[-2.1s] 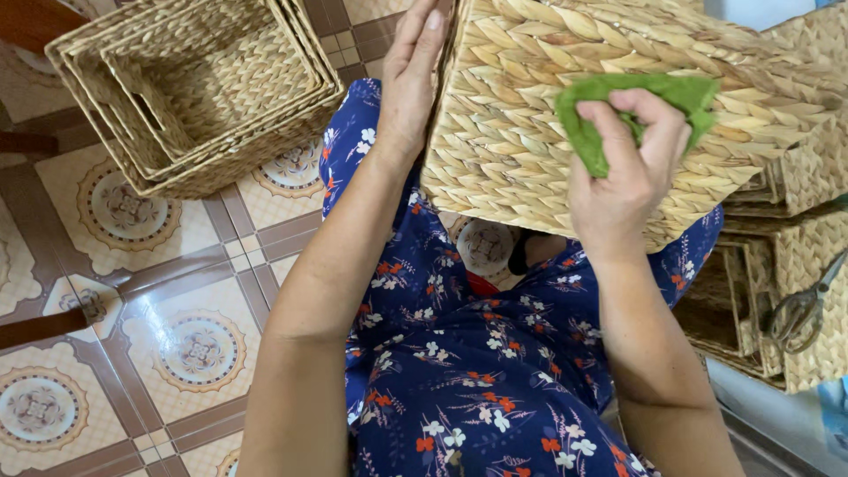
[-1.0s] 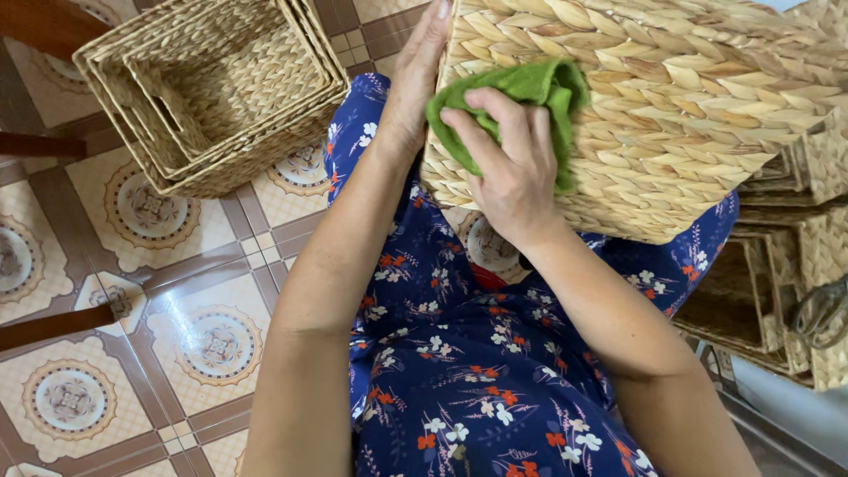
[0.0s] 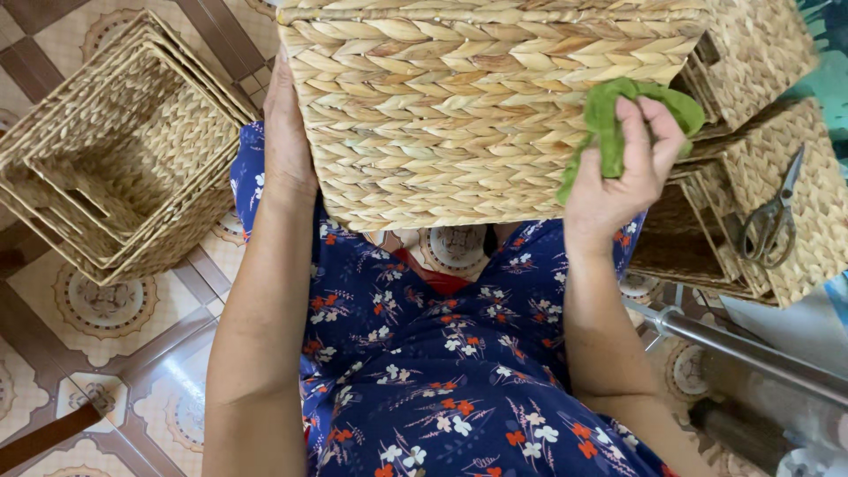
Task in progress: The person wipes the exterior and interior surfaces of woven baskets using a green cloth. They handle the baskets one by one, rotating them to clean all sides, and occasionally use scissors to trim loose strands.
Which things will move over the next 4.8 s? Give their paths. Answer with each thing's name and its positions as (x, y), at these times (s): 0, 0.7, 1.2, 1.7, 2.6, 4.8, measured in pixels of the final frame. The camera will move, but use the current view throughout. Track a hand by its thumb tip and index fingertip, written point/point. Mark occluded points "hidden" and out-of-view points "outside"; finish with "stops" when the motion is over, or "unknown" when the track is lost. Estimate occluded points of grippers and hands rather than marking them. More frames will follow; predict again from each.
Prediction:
large woven basket: (480, 109) (464, 112) (486, 113) (488, 107) (482, 109) (483, 134)
green cloth: (629, 126) (598, 138) (619, 154) (374, 154) (376, 162) (469, 202)
left hand: (282, 57)/(306, 23) (279, 59)/(313, 35) (281, 56)/(308, 29) (266, 57)/(298, 31) (271, 58)/(300, 38) (294, 64)/(328, 60)
right hand: (599, 141)/(616, 101) (555, 157)/(568, 122) (590, 174)/(600, 140) (341, 187)/(315, 157) (356, 194)/(319, 174) (442, 236)/(417, 223)

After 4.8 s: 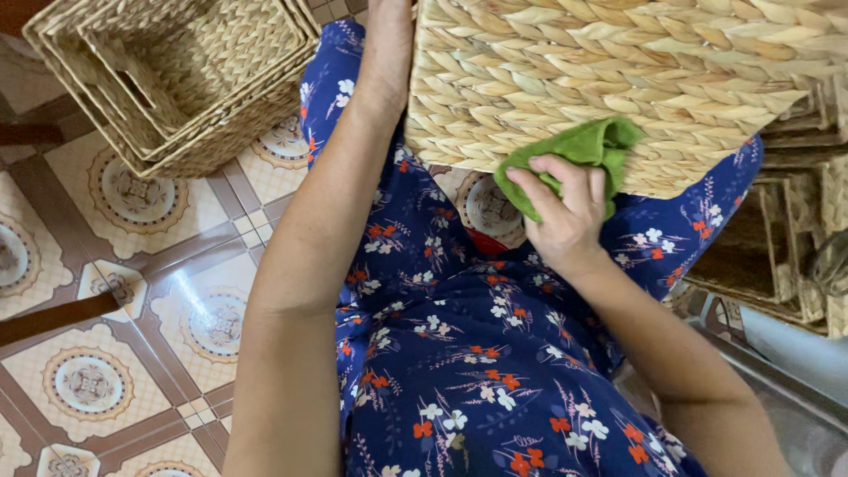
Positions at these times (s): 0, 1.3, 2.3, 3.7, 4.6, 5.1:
large woven basket: (603, 86) (560, 65) (568, 66) (576, 51) (557, 41) (587, 44)
green cloth: (572, 159) (785, 131) (739, 141) outside outside outside
right hand: (527, 192)/(511, 171) (636, 142)/(664, 113) (616, 161)/(633, 138) (812, 72)/outside (775, 98)/(776, 51) (818, 100)/(838, 66)

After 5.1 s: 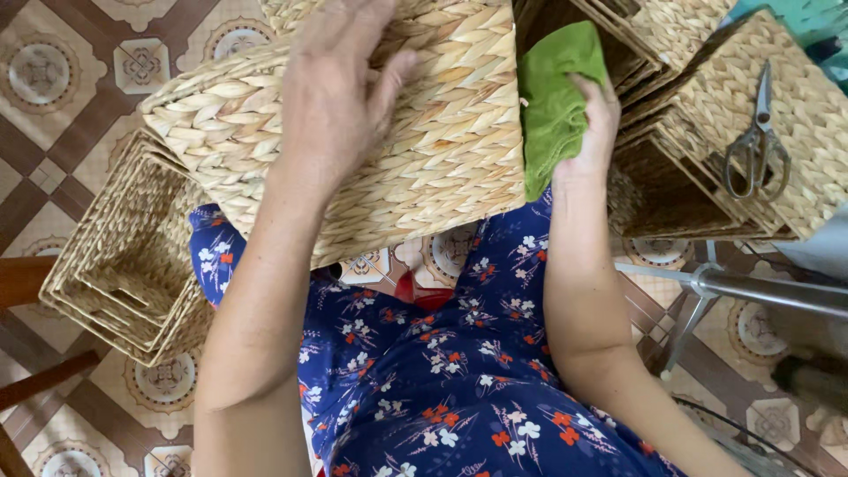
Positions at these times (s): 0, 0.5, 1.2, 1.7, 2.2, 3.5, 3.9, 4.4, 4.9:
green cloth: (559, 103) (617, 69) (666, 39) stops
metal scissors: (759, 143) (759, 143) (760, 160) (695, 200) (563, 211) (547, 199) (543, 201) (541, 204) (781, 124)
left hand: (403, 59)/(389, 1) (445, 54)/(440, 1) (550, 85)/(545, 90) (528, 99)/(543, 79) (528, 86)/(543, 73) (547, 77)/(558, 69) (545, 75)/(558, 67) (566, 59)/(575, 38) outside

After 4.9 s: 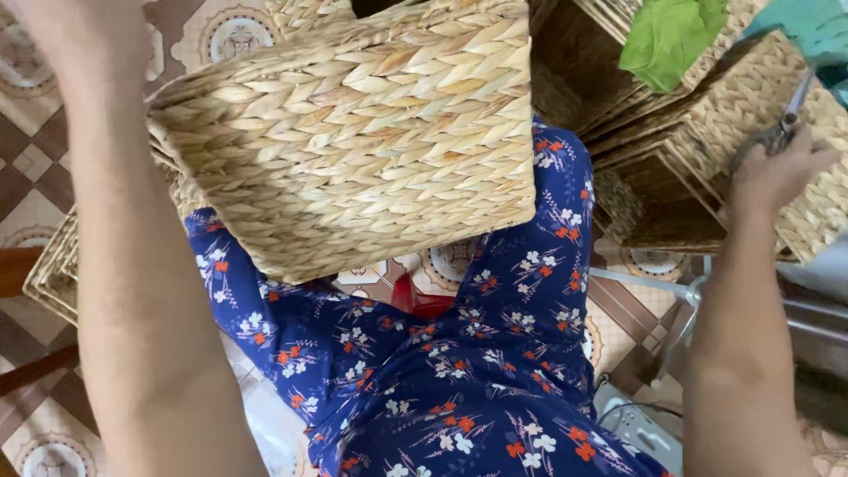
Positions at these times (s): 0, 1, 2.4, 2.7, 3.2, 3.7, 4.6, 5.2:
large woven basket: (364, 139) (409, 156) (436, 128) (424, 132) (428, 127) stops
green cloth: (672, 40) (686, 9) (411, 113) (315, 152) (349, 169) (342, 163) (311, 207) (319, 211)
metal scissors: (782, 130) (754, 136) stops
left hand: outside (162, 104)/(226, 102) (278, 186)/(237, 160) stops
right hand: (763, 157)/(794, 128) (690, 30)/(713, 4) (584, 100)/(605, 49) (532, 156)/(551, 109) (413, 177)/(387, 142) (418, 170)/(396, 154) (369, 221)/(347, 199) (387, 222)/(359, 210)

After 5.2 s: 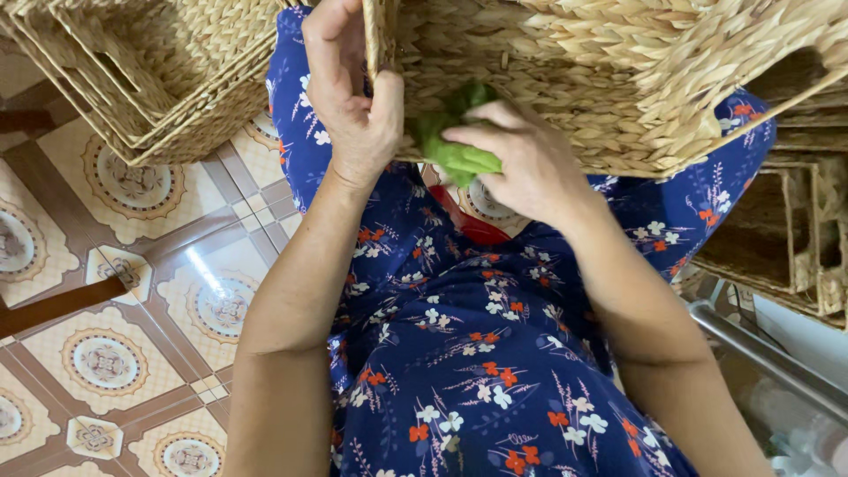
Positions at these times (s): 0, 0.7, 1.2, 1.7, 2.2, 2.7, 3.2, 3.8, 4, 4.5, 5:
large woven basket: (576, 73) (573, 70) (571, 70) (575, 67) (577, 67) (584, 65) (593, 58) (577, 52) (575, 54) (582, 51) (599, 44)
green cloth: (457, 135) (591, 122) (599, 89) (539, 113) (476, 123) (507, 112) outside outside outside outside outside
left hand: (379, 71)/(359, 9) (376, 77)/(358, 9) (372, 79)/(358, 11) (371, 74)/(352, 8) (372, 71)/(352, 5) (379, 64)/outside (378, 67)/outside (368, 59)/outside stops
right hand: (483, 164)/(458, 137) (603, 149)/(594, 107) (608, 124)/(599, 93) (566, 158)/(554, 111) (498, 171)/(477, 134) (530, 158)/(518, 112) outside outside outside outside outside

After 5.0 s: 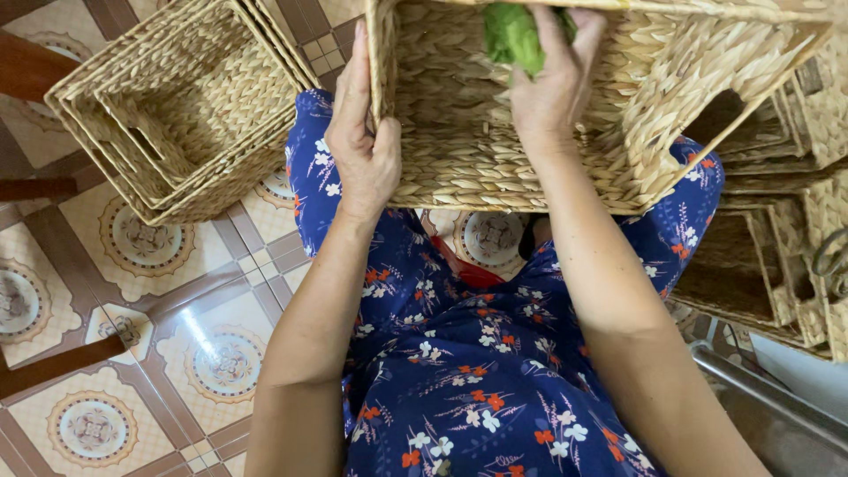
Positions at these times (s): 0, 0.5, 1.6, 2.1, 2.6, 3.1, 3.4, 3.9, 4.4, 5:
green cloth: (523, 36) (459, 33) (542, 63) (598, 63) (440, 76) (450, 88) (491, 99) (466, 106) (570, 117) (588, 72)
left hand: (378, 121)/(362, 39) (380, 123)/(366, 39) (372, 114)/(388, 48) (376, 113)/(407, 60) (373, 119)/(387, 53) stops
right hand: (507, 50)/outside (466, 56)/(465, 11) (533, 81)/(560, 30) (588, 72)/(624, 30) (471, 104)/(433, 83) (465, 114)/(432, 99) (501, 128)/(470, 119) (480, 135)/(452, 129) (573, 134)/(569, 102) (581, 93)/(606, 49)

